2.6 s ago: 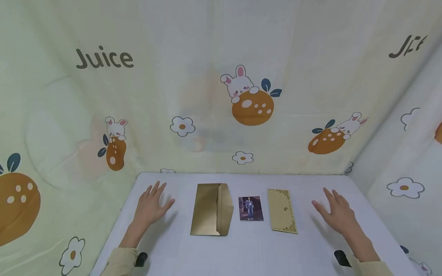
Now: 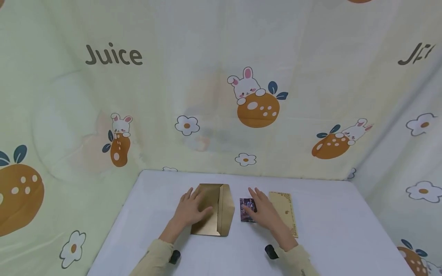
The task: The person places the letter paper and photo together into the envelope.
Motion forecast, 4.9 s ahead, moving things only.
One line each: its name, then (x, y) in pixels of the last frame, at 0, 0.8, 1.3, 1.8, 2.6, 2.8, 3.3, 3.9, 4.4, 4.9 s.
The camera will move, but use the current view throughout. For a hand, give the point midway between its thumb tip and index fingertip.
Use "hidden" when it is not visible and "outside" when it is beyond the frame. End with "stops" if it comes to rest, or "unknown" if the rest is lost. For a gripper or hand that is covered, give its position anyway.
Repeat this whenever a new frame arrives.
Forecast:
photo of a person: (251, 210) (251, 210) (251, 210) (251, 210) (251, 210) (251, 209) (251, 210) (252, 209) (249, 204) (234, 208)
left hand: (216, 196) (227, 202) (228, 204) (225, 207) stops
right hand: (252, 195) (231, 207) (231, 209) (231, 208) (247, 201) (257, 200) (261, 201) (268, 204) (267, 199) (252, 201)

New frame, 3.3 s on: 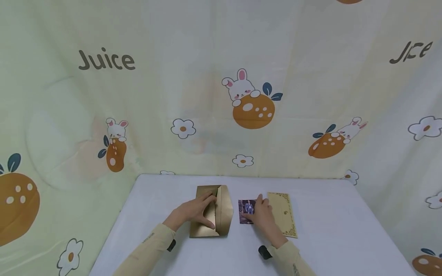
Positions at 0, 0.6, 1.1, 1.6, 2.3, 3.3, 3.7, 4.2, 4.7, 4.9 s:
photo of a person: (250, 212) (250, 211) (248, 206) (233, 210) (219, 211) (217, 215) stops
right hand: (259, 203) (267, 206) (265, 200) (250, 202) (236, 203) (225, 206) (226, 204) (242, 197) (265, 200) (277, 203)

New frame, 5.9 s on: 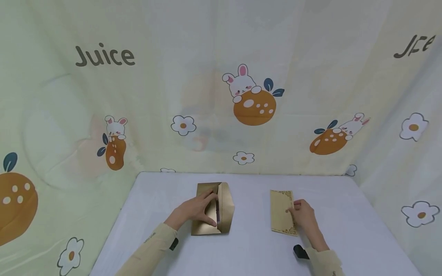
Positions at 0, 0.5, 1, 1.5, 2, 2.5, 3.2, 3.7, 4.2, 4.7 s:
cream decorated letter paper: (283, 212) (284, 208) (271, 206) (254, 206) (239, 207) (227, 207) (221, 209) (219, 211) (218, 214) hidden
right hand: (297, 204) (300, 200) (286, 197) (270, 196) (255, 196) (243, 197) (230, 198) (226, 199) (225, 199) (234, 198)

